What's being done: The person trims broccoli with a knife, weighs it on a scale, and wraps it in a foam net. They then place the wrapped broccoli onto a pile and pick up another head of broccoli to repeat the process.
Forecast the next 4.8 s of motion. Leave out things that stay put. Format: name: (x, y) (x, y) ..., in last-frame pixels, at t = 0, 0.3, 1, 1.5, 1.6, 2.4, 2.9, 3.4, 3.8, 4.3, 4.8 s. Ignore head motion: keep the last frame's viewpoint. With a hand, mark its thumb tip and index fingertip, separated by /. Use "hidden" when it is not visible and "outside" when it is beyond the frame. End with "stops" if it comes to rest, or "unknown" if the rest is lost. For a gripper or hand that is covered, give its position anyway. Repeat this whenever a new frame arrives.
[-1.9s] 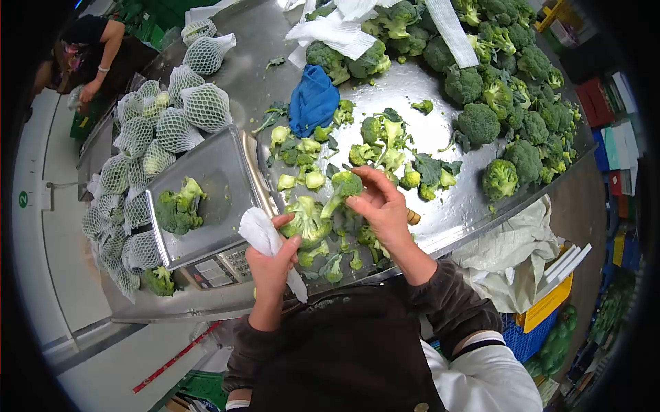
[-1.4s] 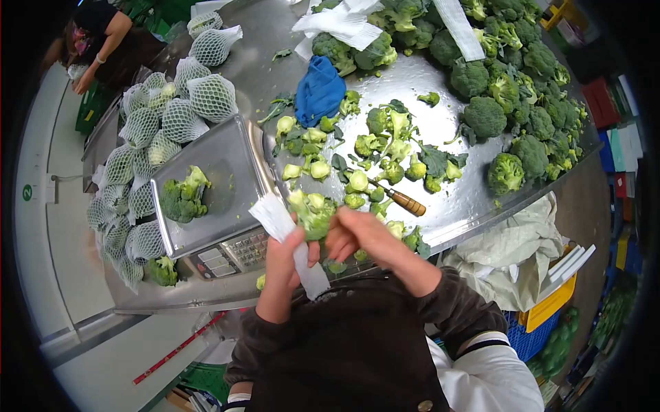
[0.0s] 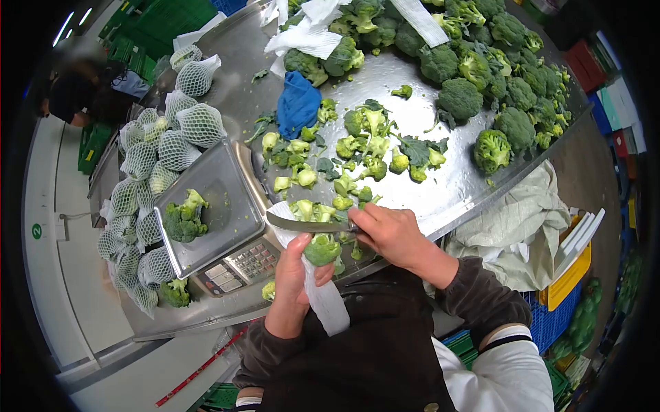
wooden-handled knife: (335, 227) (399, 188) (354, 181) stops
white foam net sleeve: (308, 270) (305, 272) (250, 264) (152, 214) (156, 213) (183, 239) (181, 233) (188, 225) (194, 216) (198, 219) (179, 226)
broccoli head: (186, 218) (186, 218) (186, 218) (184, 219) (188, 218) (204, 221) (194, 217) (192, 208) (216, 205) (209, 209) (211, 206)
long-stemmed broccoli floret: (323, 246) (318, 246) (270, 225) (243, 224) (251, 222) (217, 210) (217, 208) (218, 206) (218, 204) hidden hidden
left hand: (302, 231)/(323, 230) (303, 232)/(327, 228) (254, 244)/(259, 231) (156, 209)/(162, 223) (164, 208)/(172, 227) (201, 239)/(181, 218) (202, 231)/(188, 211) (208, 227)/(184, 208) (212, 225)/(185, 199) (213, 226)/(191, 201) (197, 236)/(166, 214)
right hand: (361, 236)/(355, 214) (397, 205)/(397, 191) (273, 240)/(264, 212) (242, 220)/(237, 216) (250, 219)/(244, 214) (222, 221)/(210, 198) (204, 222)/(185, 201) (185, 230)/(179, 185) (192, 188)/(197, 177) (175, 194)/(181, 195) (176, 187)/(177, 170)

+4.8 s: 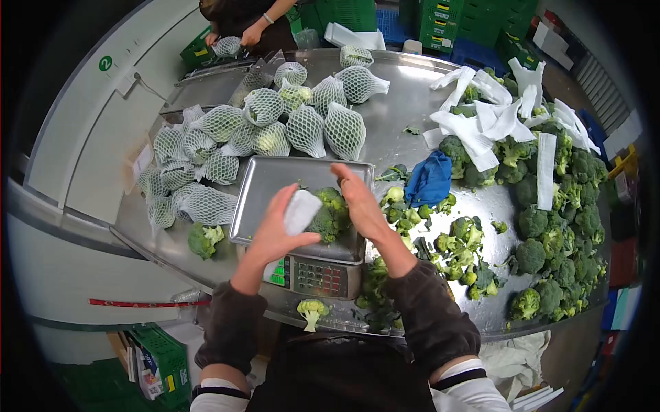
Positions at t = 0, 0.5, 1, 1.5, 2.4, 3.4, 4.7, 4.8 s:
white foam net sleeve: (301, 212) (405, 310) (425, 291) (332, 261) (303, 277) (197, 102) hidden hidden
broccoli head: (330, 214) (330, 214) (330, 214) (330, 214) (308, 274) (194, 105) hidden hidden
broccoli head with thick stalk: (530, 255) (530, 255) (530, 255) (530, 255) (530, 255) (530, 255) (524, 260) (511, 256)
left hand: (314, 234)/(296, 191) (343, 263)/(372, 265) (354, 270)/(357, 270) (308, 249)/(313, 249) (269, 237)/(291, 238) (183, 118)/(190, 110) (331, 194)/(337, 181) (392, 227)/(396, 222)
right hand: (339, 185)/(336, 165) (423, 238)/(411, 234) (422, 254)/(408, 250) (354, 253)/(347, 247) (339, 266)/(327, 266) (279, 182)/(286, 162) (520, 256)/(540, 266) (508, 263)/(524, 260)

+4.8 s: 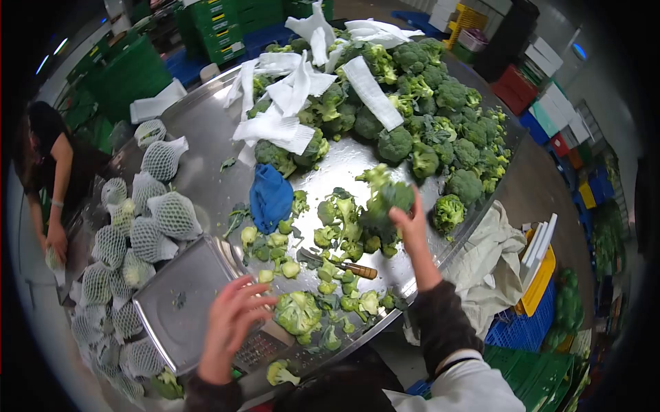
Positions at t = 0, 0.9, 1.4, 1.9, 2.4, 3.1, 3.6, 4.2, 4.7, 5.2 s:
wooden-handled knife: (340, 265) (340, 265) (340, 265) (340, 265) (340, 265) (340, 265) (340, 265) (340, 265) (361, 272) (362, 264)
small broccoli floret: (282, 373) (282, 373) (282, 373) (282, 373) (282, 373) (282, 373) (282, 373) (282, 373) (283, 372) (285, 353)
broccoli head with thick stalk: (390, 200) (137, 337) (262, 259) (127, 328) (182, 306) stops
white foam net sleeve: (276, 131) (296, 129) (338, 167) (401, 184) (423, 252) (328, 327) (377, 252) (382, 212) stops
white foam net sleeve: hidden (291, 126) (327, 165) (391, 182) (428, 259) (327, 334) (389, 287) (272, 241) stops
left hand: (241, 293)/(249, 277) (143, 342)/(114, 338) (264, 281)/(230, 256) (136, 339)/(103, 331) (196, 321)/(169, 306) (319, 297)/(306, 277) (366, 341)/(362, 310) (256, 331)/(239, 311) (287, 379)/(274, 364) (267, 354)/(288, 340)
right hand: (389, 212)/(407, 190) (325, 142)/(325, 133) (398, 168)/(394, 161) (451, 181)/(459, 167) (389, 202)/(383, 189) (319, 286)/(310, 273) (404, 208)/(402, 199) (386, 247)/(387, 229) (367, 290)/(365, 279) (377, 280)/(372, 275)

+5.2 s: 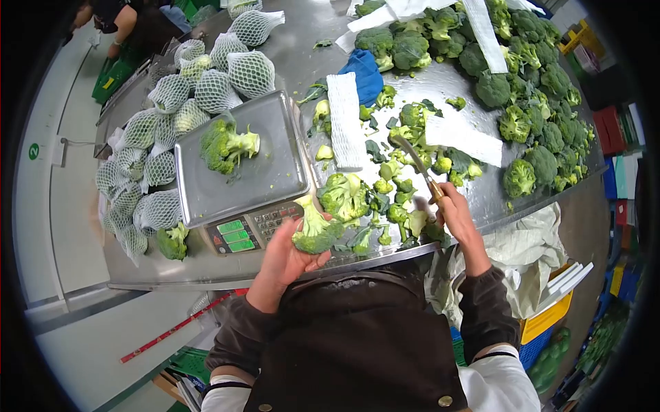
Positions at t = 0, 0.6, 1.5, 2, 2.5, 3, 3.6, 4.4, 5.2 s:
wooden-handled knife: (427, 178) (368, 237) (414, 180) stops
small broccoli floret: (316, 231) (365, 252) (346, 211) (299, 183) (319, 186) (246, 166) (230, 163) (226, 164) (234, 154)
broccoli head with thick stalk: (227, 145) (227, 145) (227, 145) (231, 145) (230, 188) (226, 170) (226, 167) (235, 175) (237, 179)
left hand: (298, 220)/(326, 215) (366, 244)/(370, 241) (291, 201)/(341, 209) (212, 126)/(196, 123) (228, 211)/(204, 171) (224, 171)/(217, 147) (221, 172)/(219, 147) (219, 165)/(223, 150) (216, 150)/(222, 147)
right hand: (439, 198)/(434, 192) (394, 247)/(404, 233) (344, 219)/(337, 189) (297, 175)/(297, 162) (310, 193)/(312, 171) (244, 176)/(241, 148) (226, 164)/(228, 141) (222, 131)/(218, 128) (216, 125)/(225, 141)

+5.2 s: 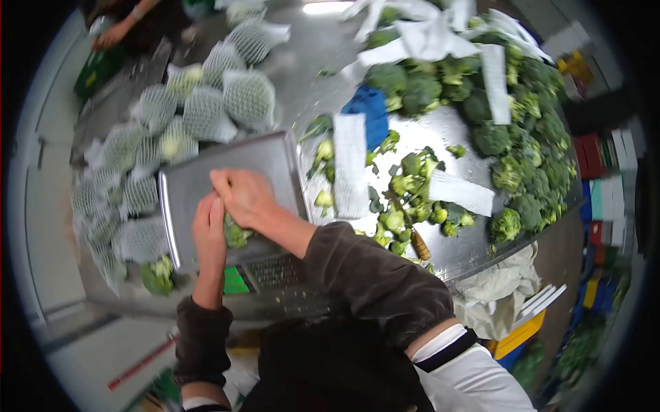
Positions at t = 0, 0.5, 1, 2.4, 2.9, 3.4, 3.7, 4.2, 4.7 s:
broccoli head with thick stalk: (235, 229) (239, 208) (239, 208) (239, 208) (224, 262) (250, 282) (264, 267) (211, 168) (161, 107)
white foam net sleeve: (461, 193) (458, 190) (343, 246) (248, 250) (238, 288) (254, 282) (265, 263) (213, 169) (161, 107)
left hand: (216, 202)/(221, 194) (214, 201)/(200, 187) (349, 266)/(343, 247) (212, 257)/(216, 251) (177, 262)/(203, 244) (199, 276)/(229, 257) (198, 262)/(217, 238) (179, 192)/(178, 167) (130, 144)/(152, 131)
right hand: (218, 175)/(224, 189) (463, 207)/(474, 182) (377, 259)/(374, 240) (271, 247)/(265, 228) (261, 282)/(244, 272) (290, 278)/(279, 281) (306, 258)/(274, 245) (242, 213)/(251, 166) unknown

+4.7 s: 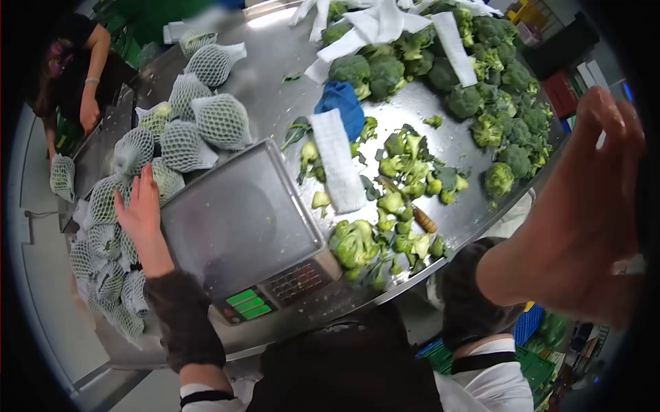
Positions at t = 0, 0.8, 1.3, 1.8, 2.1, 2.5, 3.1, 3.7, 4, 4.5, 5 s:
wooden-handled knife: (412, 209) (412, 209) (412, 209) (412, 209) (412, 209) (412, 209) (413, 208) (413, 207) (433, 207) (411, 247) (401, 266)
round broccoli head: (499, 179) (499, 179) (499, 179) (499, 179) (499, 179) (499, 179) (454, 205) (237, 251) (245, 245) (257, 236) (331, 256)
left hand: (116, 192)/(135, 175) (133, 246)/(144, 221) (147, 255)/(158, 230) (178, 241)/(189, 216) (202, 221)/(214, 195) (276, 204)/(285, 184) (443, 233)/(418, 189) (254, 259)/(211, 228) (232, 287)/(189, 239) (256, 266)/(259, 207) (330, 262)/(319, 219)

